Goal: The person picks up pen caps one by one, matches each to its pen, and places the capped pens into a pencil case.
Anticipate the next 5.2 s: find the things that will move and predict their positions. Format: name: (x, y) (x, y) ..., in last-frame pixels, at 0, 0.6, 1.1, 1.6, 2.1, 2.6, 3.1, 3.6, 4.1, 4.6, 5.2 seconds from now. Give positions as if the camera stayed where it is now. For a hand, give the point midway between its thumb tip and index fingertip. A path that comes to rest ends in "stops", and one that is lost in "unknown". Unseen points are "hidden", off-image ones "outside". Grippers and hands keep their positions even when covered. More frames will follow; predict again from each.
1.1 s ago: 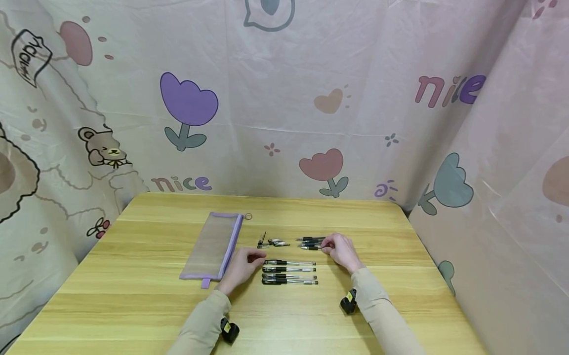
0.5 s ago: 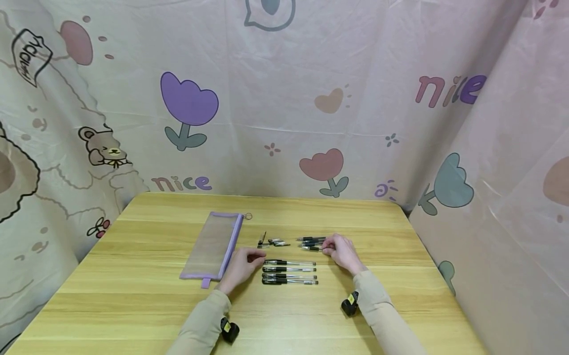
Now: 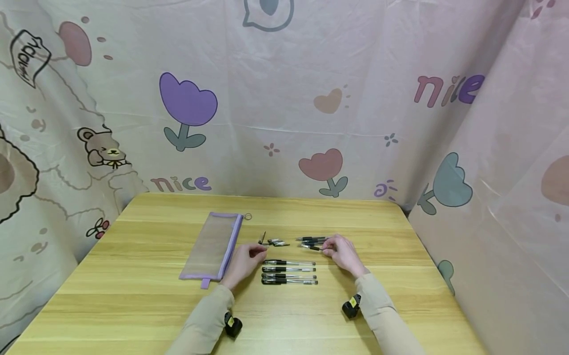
clear pen with black grip: (322, 249) (326, 250) (328, 251) (328, 251) (328, 251) (327, 250) (325, 246) (320, 244) (312, 245) (307, 247) (304, 248)
left hand: (260, 254) (273, 246) (274, 245) (274, 245) (273, 247) (273, 243) (263, 240) (262, 245) (264, 248) stops
right hand: (318, 254) (321, 255) (324, 256) (323, 256) (323, 255) (323, 255) (321, 251) (315, 248) (308, 249) (302, 251) (299, 251)

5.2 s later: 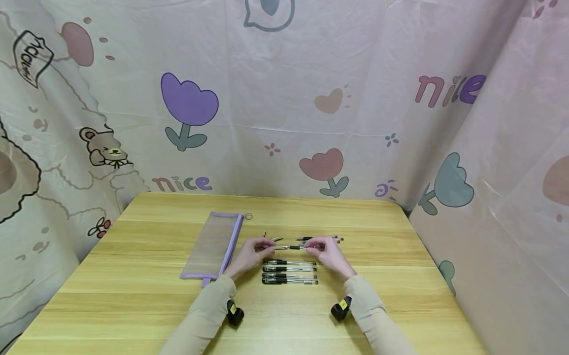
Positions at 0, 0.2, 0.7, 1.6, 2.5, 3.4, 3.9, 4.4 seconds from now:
clear pen with black grip: (304, 248) (302, 248) (299, 249) (297, 249) (291, 247) (292, 255) stops
right hand: (300, 251) (299, 251) (295, 252) (293, 253) (300, 250) (307, 259) stops

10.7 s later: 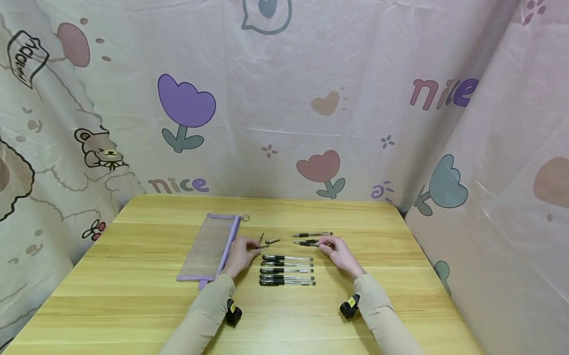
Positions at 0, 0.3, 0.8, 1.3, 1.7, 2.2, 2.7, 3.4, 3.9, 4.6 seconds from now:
clear pen with black grip: (316, 245) (315, 245) (314, 245) (310, 246) (305, 245) (303, 245) (300, 247) (297, 249) stops
clear pen cap with black clip: (261, 248) (262, 246) (261, 243) (267, 243) (273, 243) (275, 244) (276, 246) (275, 249) stops
left hand: (254, 252) (254, 250) (254, 248) (262, 247) (266, 248) (268, 248) (270, 250) (269, 252) stops
right hand: (313, 247) (314, 247) (312, 248) (309, 249) (305, 248) (304, 248) (300, 248) (296, 253) stops

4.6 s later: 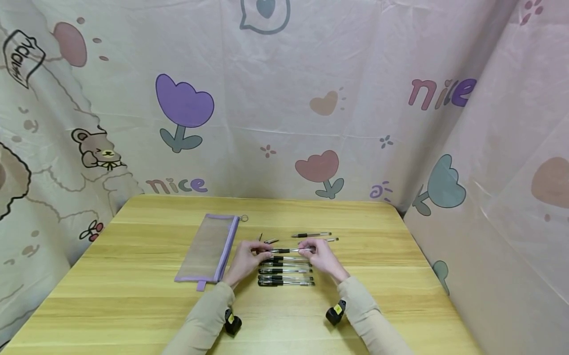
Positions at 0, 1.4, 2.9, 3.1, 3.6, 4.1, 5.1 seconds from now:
left hand: (266, 255) (260, 251) (257, 247) (256, 247) stops
right hand: (293, 253) (302, 255) (308, 250) (313, 244) (317, 243) stops

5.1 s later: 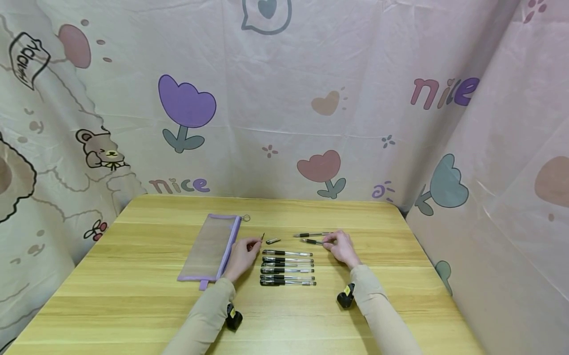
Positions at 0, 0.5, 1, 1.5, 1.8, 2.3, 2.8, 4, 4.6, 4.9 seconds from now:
clear pen with black grip: (320, 243) (321, 244) (321, 244) (322, 244) (321, 245) (322, 245) (319, 243) (306, 241) (304, 241) (300, 241)
left hand: (254, 244) (257, 241) (262, 238) (267, 239) (267, 242) (266, 240) (263, 237) (270, 242) stops
right hand: (319, 246) (320, 247) (319, 248) (320, 248) (320, 249) (321, 249) (316, 247) (303, 244) (300, 244) (298, 245)

